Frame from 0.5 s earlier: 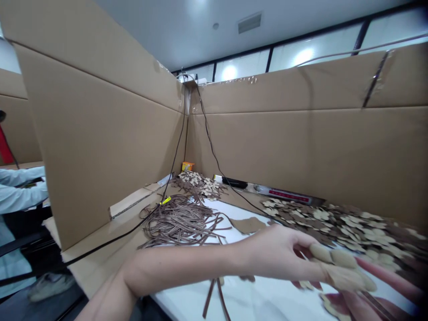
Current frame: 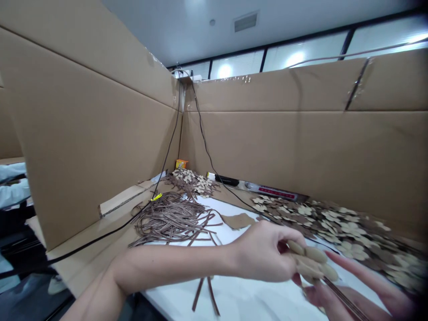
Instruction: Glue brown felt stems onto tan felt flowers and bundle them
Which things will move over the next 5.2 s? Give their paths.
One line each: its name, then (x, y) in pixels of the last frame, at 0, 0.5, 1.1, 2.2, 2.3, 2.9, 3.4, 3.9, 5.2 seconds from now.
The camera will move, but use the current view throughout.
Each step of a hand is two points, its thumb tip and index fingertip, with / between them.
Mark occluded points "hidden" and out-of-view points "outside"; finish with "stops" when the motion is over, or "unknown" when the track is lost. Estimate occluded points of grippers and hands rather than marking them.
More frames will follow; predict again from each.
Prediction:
tan felt flower with brown stems: (312, 263) (309, 258) (312, 263) (298, 252) (298, 252) (289, 239) (316, 268) (327, 286) (319, 275)
left hand: (311, 271)/(304, 263) (345, 272)/(304, 258) (342, 274)/(309, 267) (336, 268)/(301, 258) (335, 267)/(300, 258) (322, 252)/(291, 247) (359, 286)/(311, 274) (372, 308)/(330, 294) (351, 281)/(317, 290)

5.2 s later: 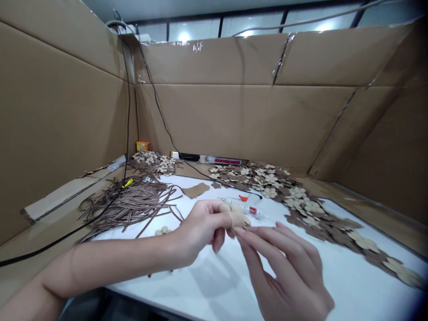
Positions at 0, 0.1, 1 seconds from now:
right hand: (244, 235)/(236, 232) (240, 235)/(231, 227) (244, 226)/(236, 233)

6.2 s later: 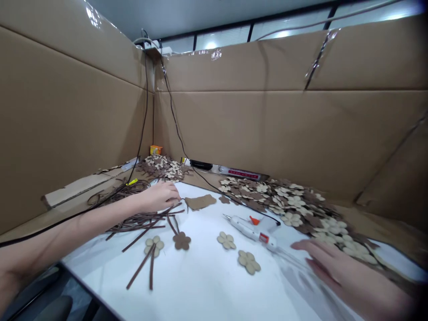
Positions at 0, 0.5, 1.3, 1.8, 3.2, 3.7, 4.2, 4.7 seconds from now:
white hot glue gun: (253, 233) (253, 233) (289, 257) (282, 270) (277, 246) (300, 267) (308, 288) (306, 289)
left hand: (177, 201)/(179, 204) (228, 278)/(245, 265) (220, 274)/(234, 261) (216, 262)/(231, 253) (216, 263)/(231, 254) (221, 282)/(236, 272) (228, 298)/(245, 282) (228, 295)/(245, 280)

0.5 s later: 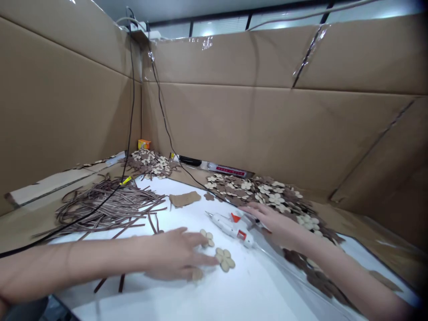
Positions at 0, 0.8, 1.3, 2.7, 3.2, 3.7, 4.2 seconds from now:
white hot glue gun: (233, 229) (262, 252) (254, 265) (250, 243) (269, 264) (275, 283) (272, 284)
left hand: (200, 275)/(220, 261) (194, 271)/(210, 258) (192, 259)/(208, 250) (192, 260)/(208, 251) (193, 280)/(209, 269) (199, 294)/(218, 277) (199, 291)/(218, 276)
right hand: (266, 226)/(241, 212) (255, 248)/(250, 245) (255, 260)/(250, 257) (256, 249)/(263, 253) (270, 263)/(265, 261) (276, 279)/(272, 278) (273, 277)/(271, 276)

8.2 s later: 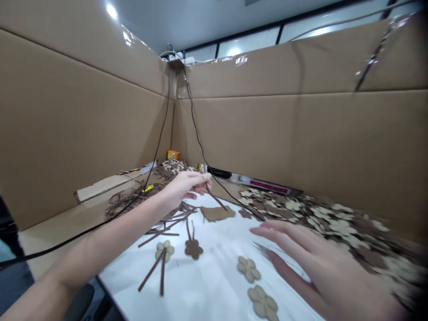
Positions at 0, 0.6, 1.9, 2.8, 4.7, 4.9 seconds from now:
brown felt strip: (215, 197) (249, 258) (257, 259) (246, 260) (243, 260) (248, 252)
left hand: (212, 174)/(211, 185) (265, 226)/(250, 233) (261, 254)/(262, 275) (263, 251)/(262, 269) (257, 250)/(250, 255) (255, 245)/(248, 252)
right hand: (269, 251)/(253, 234) (256, 253)/(252, 231) (258, 235)/(252, 246) (256, 238)/(249, 238) unknown

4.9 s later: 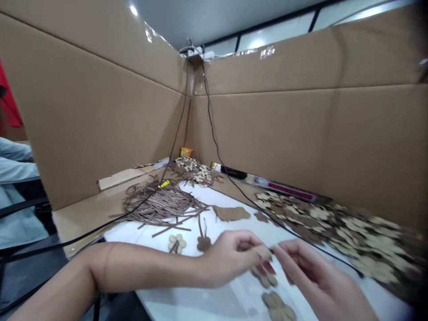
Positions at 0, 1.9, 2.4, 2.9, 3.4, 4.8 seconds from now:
brown felt strip: (267, 255) (254, 263) (258, 261) (263, 266) (261, 268) (256, 256)
left hand: (276, 248)/(267, 256) (259, 267)/(257, 273) (259, 266)/(257, 267) (260, 267)/(260, 270) (261, 271)/(259, 278) (253, 258)/(251, 261)

